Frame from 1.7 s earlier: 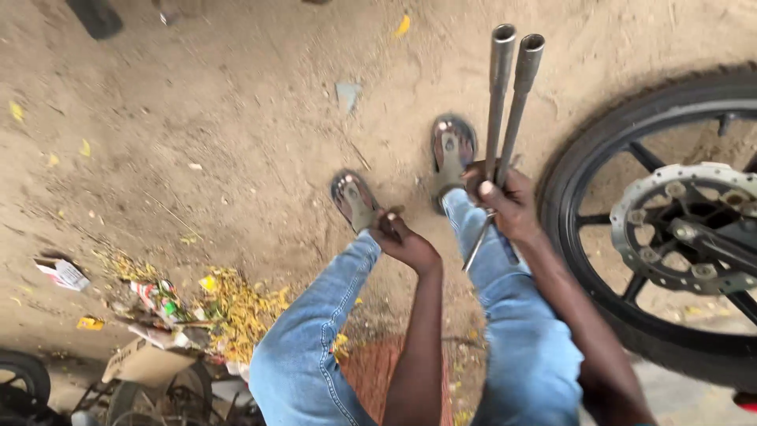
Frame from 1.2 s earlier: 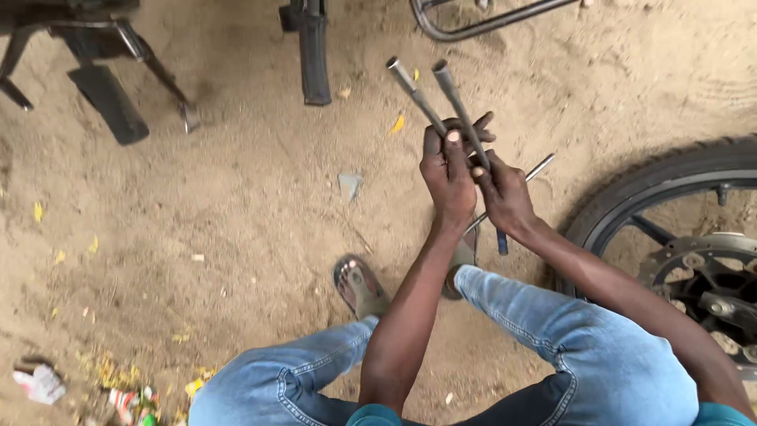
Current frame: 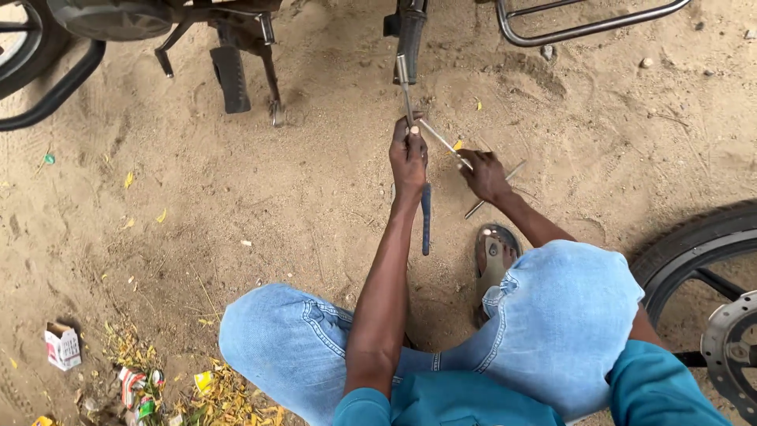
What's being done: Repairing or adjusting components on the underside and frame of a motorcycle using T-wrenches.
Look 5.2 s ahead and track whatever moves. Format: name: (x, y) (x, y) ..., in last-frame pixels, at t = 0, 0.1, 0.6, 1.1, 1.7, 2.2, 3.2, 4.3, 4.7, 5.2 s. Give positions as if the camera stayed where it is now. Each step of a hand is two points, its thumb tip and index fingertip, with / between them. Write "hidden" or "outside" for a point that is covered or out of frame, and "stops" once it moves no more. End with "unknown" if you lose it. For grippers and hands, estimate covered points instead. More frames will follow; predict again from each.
T-wrench with blue handle: (415, 148) (421, 145) (462, 129) (400, 111) (393, 90) (376, 108) (424, 97) (442, 47) (428, 50) (429, 36)
plain silver T-wrench: (459, 157) (423, 156) stops
left hand: (419, 129)/(421, 114) (425, 127)/(431, 114) (415, 70)/(424, 53) (302, 34)/(286, 29) (286, 10)/(279, 13) (263, 16)/(263, 18) outside outside outside outside
right hand: (458, 165)/(458, 153) (446, 180)/(439, 166) (495, 177)/(494, 172) (516, 133)/(455, 133) (555, 123)/(470, 110) (446, 175)/(435, 149) (451, 211)/(425, 189) (471, 94)/(465, 86) (452, 102)/(445, 97) (447, 82)/(443, 73)

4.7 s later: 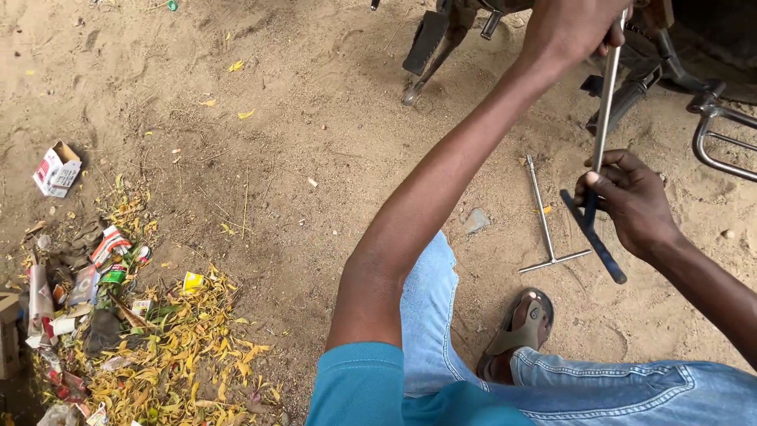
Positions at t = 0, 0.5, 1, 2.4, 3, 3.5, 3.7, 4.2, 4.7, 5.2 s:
T-wrench with blue handle: (603, 124) (607, 115) (606, 109) (514, 106) (467, 80) (477, 64) (473, 56) stops
left hand: outside/(625, 12) outside/(625, 7) outside/(607, 7) (487, 13)/(496, 20) (474, 37)/(480, 30) (455, 70)/(470, 60) (429, 130)/(462, 108) (431, 106)/(441, 108) (438, 85)/(434, 82) (439, 87)/(443, 90)
right hand: (594, 175)/(590, 168) (598, 158)/(600, 149) (603, 153)/(598, 147) (520, 179)/(511, 177) (450, 118)/(445, 119) (459, 101)/(456, 101) (444, 105)/(456, 94) (437, 110)/(458, 104) (449, 98)/(449, 81) (440, 103)/(444, 91)

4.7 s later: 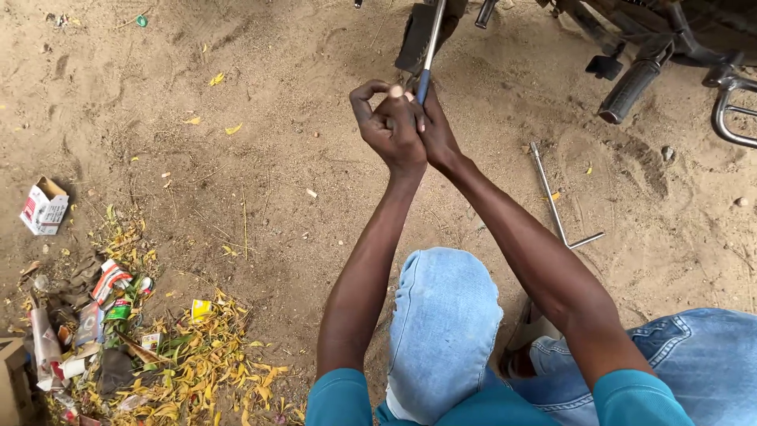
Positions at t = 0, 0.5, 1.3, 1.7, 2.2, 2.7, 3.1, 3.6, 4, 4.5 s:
T-wrench with blue handle: (431, 52) (428, 51) (426, 49) (429, 49) (431, 48) (427, 50) (424, 41) (423, 41) (431, 31) (435, 25)
left hand: (395, 93)/(391, 88) (397, 95)/(401, 96) (394, 94)/(385, 89) (398, 95)/(387, 88) (399, 92)/(390, 90) (373, 104)/(359, 101) (361, 87)/(352, 84) (359, 92)/(351, 88) (445, 72)/(443, 63) (427, 83)/(431, 90)
right hand: (410, 98)/(409, 78) (402, 104)/(405, 89) (401, 104)/(405, 86) (403, 103)/(408, 82) (402, 107)/(413, 76) (410, 104)/(423, 89) (406, 92)/(419, 87) (406, 95)/(425, 87) (438, 91)/(414, 90) (440, 46)/(419, 66)

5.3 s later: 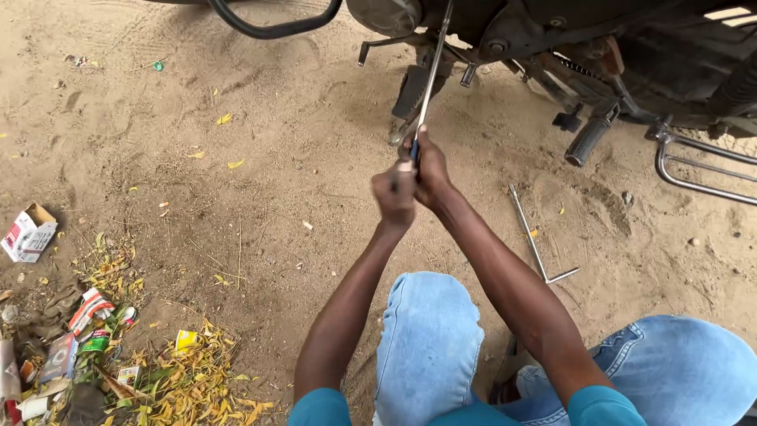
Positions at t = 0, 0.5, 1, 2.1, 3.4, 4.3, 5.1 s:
T-wrench with blue handle: (428, 92) (426, 141) (462, 122) (461, 113) (465, 108) (470, 96) (465, 102)
left hand: (404, 171)/(412, 187) (365, 181)/(380, 199) (399, 160)/(412, 173) (398, 169)/(418, 181) (411, 165)/(421, 172) (481, 165)/(478, 155) (461, 176)/(462, 169)
right hand: (423, 130)/(407, 140) (418, 166)/(412, 172) (450, 147)/(448, 154) (439, 149)/(446, 154) (449, 148)/(453, 142) (461, 129)/(454, 120) (465, 112)/(452, 109)

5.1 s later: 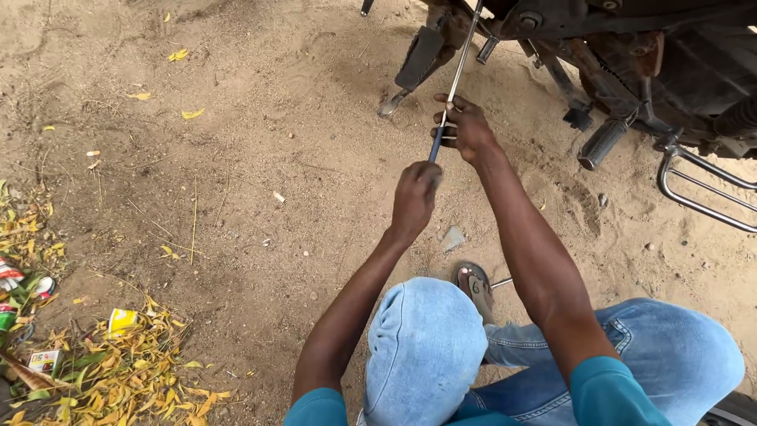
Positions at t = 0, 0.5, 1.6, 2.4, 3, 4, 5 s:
T-wrench with blue handle: (452, 95) (451, 99) (467, 107) (470, 109) (465, 113) (455, 122) (449, 122)
left hand: (434, 177)/(435, 170) (430, 183)/(426, 154) (414, 173)/(425, 181) (429, 169)/(425, 172) (406, 166)/(416, 172) (403, 170)/(406, 179) (396, 171)/(396, 177)
right hand: (449, 106)/(435, 99) (452, 101)/(439, 96) (449, 147)/(439, 143) (430, 180)/(449, 178) (436, 174)/(460, 152) (431, 174)/(452, 163) (429, 171)/(448, 168)

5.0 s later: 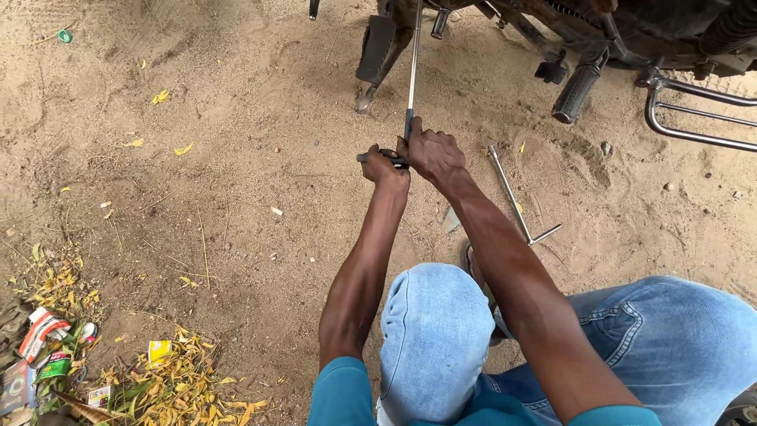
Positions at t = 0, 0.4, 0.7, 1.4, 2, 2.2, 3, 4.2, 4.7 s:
T-wrench with blue handle: (412, 85) (411, 79) (411, 82) (409, 75) (398, 103) (414, 90) (423, 75) (414, 71) (411, 66)
left hand: (375, 147)/(376, 153) (361, 142)/(370, 148) (343, 144)/(361, 153) (338, 129)/(354, 140) (341, 185)/(356, 191) (344, 163)/(359, 170) (346, 140)/(367, 148) (366, 139)/(373, 151) (382, 134)/(391, 151)
right hand: (399, 138)/(420, 131) (398, 135)/(415, 130) (395, 135)/(413, 128) (389, 132)/(406, 120) (391, 178)/(403, 172) (401, 156)/(409, 148) (410, 132)/(422, 127) (402, 123)/(400, 117) (395, 114)/(397, 116)

